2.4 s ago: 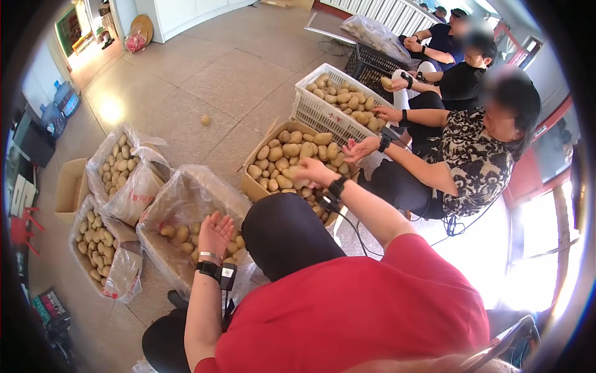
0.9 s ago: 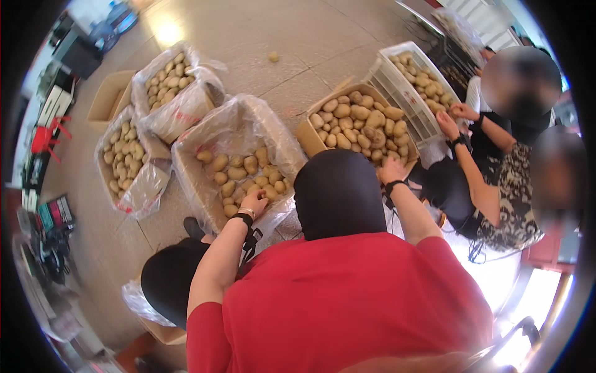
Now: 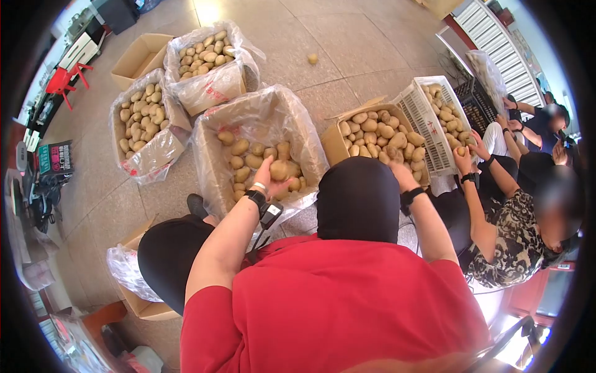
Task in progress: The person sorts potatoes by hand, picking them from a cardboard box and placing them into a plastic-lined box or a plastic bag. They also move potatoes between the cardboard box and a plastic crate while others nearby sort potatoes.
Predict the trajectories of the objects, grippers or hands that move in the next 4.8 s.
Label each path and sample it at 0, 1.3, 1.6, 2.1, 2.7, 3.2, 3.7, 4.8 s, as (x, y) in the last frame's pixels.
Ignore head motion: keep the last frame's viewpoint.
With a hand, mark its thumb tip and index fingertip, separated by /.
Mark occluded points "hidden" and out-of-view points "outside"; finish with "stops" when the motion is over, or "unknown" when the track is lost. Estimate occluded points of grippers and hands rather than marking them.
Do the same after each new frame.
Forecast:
large oblong potato: (398, 142) (378, 128) (304, 148) (283, 166) stops
oval tan potato: hidden hidden hidden hidden hidden (387, 177) (292, 154) hidden
left hand: (271, 156)/(283, 160) (306, 139)/(317, 141) (292, 143)/(303, 145) (260, 174)/(261, 173) (282, 198)/(279, 184) (289, 170)/(289, 169) (286, 137)/(298, 137) (272, 176)/(273, 176)
right hand: (384, 171)/(388, 170) (387, 140)/(377, 118) (379, 136)/(370, 125) (383, 191)/(384, 186) (381, 196)/(382, 188) (390, 179)/(389, 171) (380, 146)/(379, 139) (363, 171)/(373, 169)

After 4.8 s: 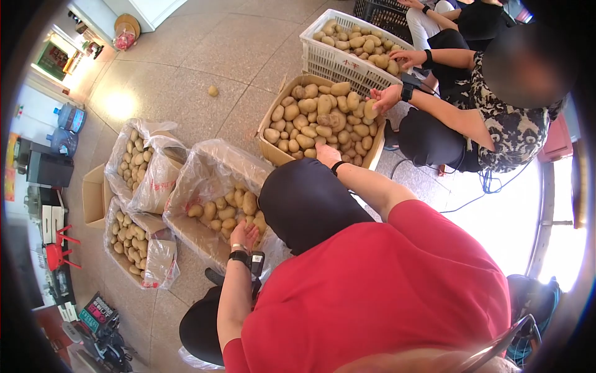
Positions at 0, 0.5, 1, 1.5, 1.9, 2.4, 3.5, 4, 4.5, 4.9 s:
small oval potato: hidden hidden hidden (248, 149) (238, 212) hidden hidden hidden hidden hidden
left hand: (242, 221)/(245, 219) (246, 221)/(248, 219) (249, 220)/(251, 219) (224, 191)/(237, 183) (228, 208)/(238, 205) (223, 213)/(229, 211) (223, 223)/(227, 219) (240, 219)/(243, 217) (243, 217)/(246, 215) (239, 206)/(244, 203)
right hand: (312, 159)/(319, 149) (311, 163)/(310, 151) (309, 162)/(310, 150) (261, 151)/(252, 136) (310, 169)/(311, 163) (313, 166)/(317, 163) (331, 167)/(334, 160) (340, 168)/(337, 160) (339, 168)/(337, 163) (331, 151)/(334, 153)

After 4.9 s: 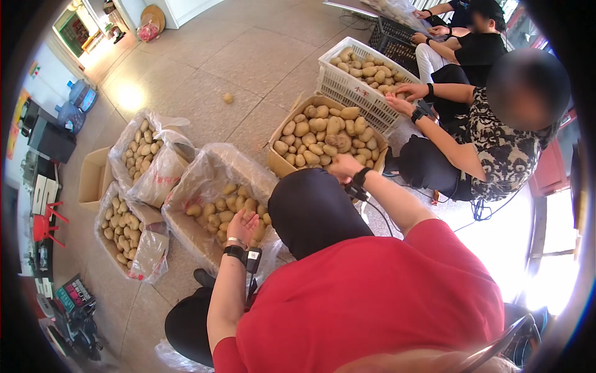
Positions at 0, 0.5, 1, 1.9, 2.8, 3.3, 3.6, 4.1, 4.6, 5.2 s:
plump yellow potato: hidden hidden hidden hidden hidden hidden hidden hidden (275, 160) (215, 208)
left hand: (241, 210)/(246, 209) (222, 200)/(234, 195) (231, 235)/(226, 233) (237, 192)/(249, 187) (243, 248)/(237, 247) (243, 248)/(239, 248) (239, 247)/(231, 246) (249, 227)/(248, 227) (238, 191)/(250, 185) (209, 217)/(218, 213)
right hand: (334, 170)/(337, 173) (316, 159)/(318, 154) (350, 181)/(350, 176) (288, 154)/(276, 145) (328, 191)/(329, 187) (333, 192)/(334, 188) (352, 180)/(350, 176) (346, 189)/(343, 180) (283, 152)/(274, 146) (344, 174)/(344, 168)

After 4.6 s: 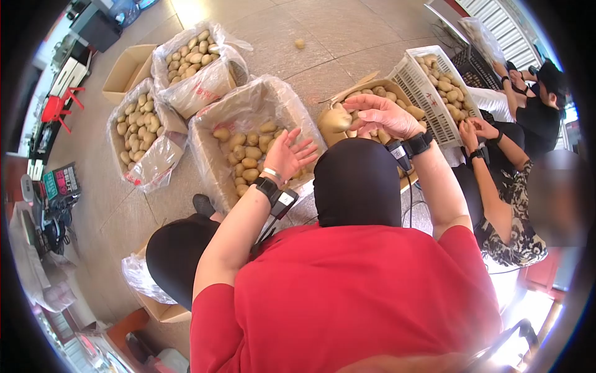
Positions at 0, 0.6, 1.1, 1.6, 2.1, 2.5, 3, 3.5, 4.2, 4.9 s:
plump yellow potato: (335, 120) (248, 141) hidden hidden hidden hidden hidden hidden hidden hidden
round tan potato: hidden hidden hidden (383, 136) (277, 155) hidden hidden hidden hidden hidden
plump oval potato: hidden hidden hidden hidden hidden hidden hidden hidden (303, 127) (223, 147)
left hand: (289, 132)/(302, 132) (239, 147)/(249, 147) (275, 168)/(274, 170) (284, 146)/(290, 146) (268, 143)/(279, 144) (252, 141)/(259, 139) (275, 168)/(275, 169) (277, 168)/(277, 168) (277, 124)/(295, 118) (227, 154)/(233, 158)
right hand: (364, 115)/(352, 104) (388, 166)/(390, 160) (385, 168)/(388, 163) (380, 139)/(381, 132) (370, 146)/(370, 139) (381, 170)/(382, 164) (385, 170)/(388, 161) (385, 166)/(388, 162) (355, 114)/(348, 95) (381, 171)/(382, 167)

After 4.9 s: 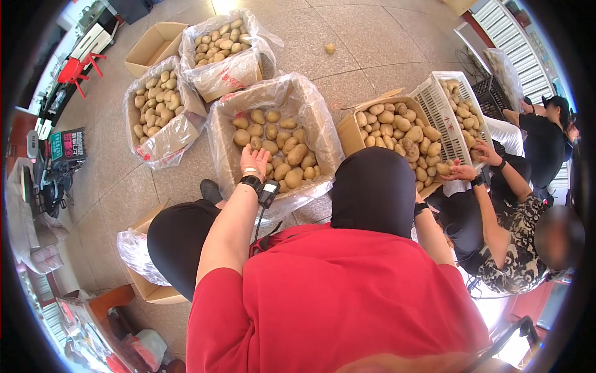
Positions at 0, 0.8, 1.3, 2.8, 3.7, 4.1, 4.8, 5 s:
rough brown potato: hidden hidden hidden (406, 148) (321, 140) (264, 166) hidden hidden
small yellow potato: hidden hidden hidden hidden hidden hidden (383, 143) (367, 128)
left hand: (248, 144)/(252, 150) (283, 180)/(278, 177) (282, 185)/(276, 181) unknown
right hand: (393, 185)/(394, 181) (383, 185)/(385, 182) (384, 187)/(389, 180) (405, 159)/(413, 151) (377, 130)/(376, 121) (387, 166)/(390, 160) (383, 145)/(384, 153) (376, 129)/(366, 126)

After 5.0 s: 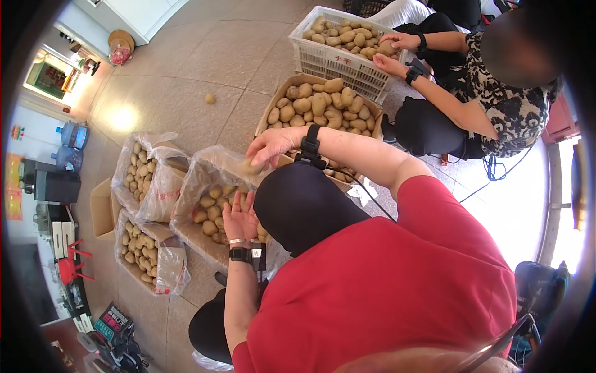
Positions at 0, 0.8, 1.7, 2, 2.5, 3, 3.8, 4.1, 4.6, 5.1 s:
small yellow potato: (251, 166) (228, 238) hidden hidden hidden hidden hidden hidden hidden hidden
large yellow potato: hidden hidden (300, 136) (236, 190) (247, 231) hidden hidden hidden hidden hidden
left hand: (228, 201)/(240, 193) (220, 235)/(222, 232) (240, 216)/(245, 214) (218, 207)/(229, 197) (237, 226)/(244, 222) (219, 219)/(226, 213) (231, 214)/(241, 208) (234, 222)/(239, 219) (251, 223)/(255, 221) (266, 240)/(256, 230)
right hand: (254, 162)/(253, 162) (313, 109)/(307, 100) (304, 139)/(307, 129) (255, 162)/(249, 157) (300, 117)/(296, 111) (300, 119)/(295, 110) (255, 155)/(252, 145) (310, 148)/(305, 135) (321, 143)/(320, 133) (330, 137)/(329, 133)

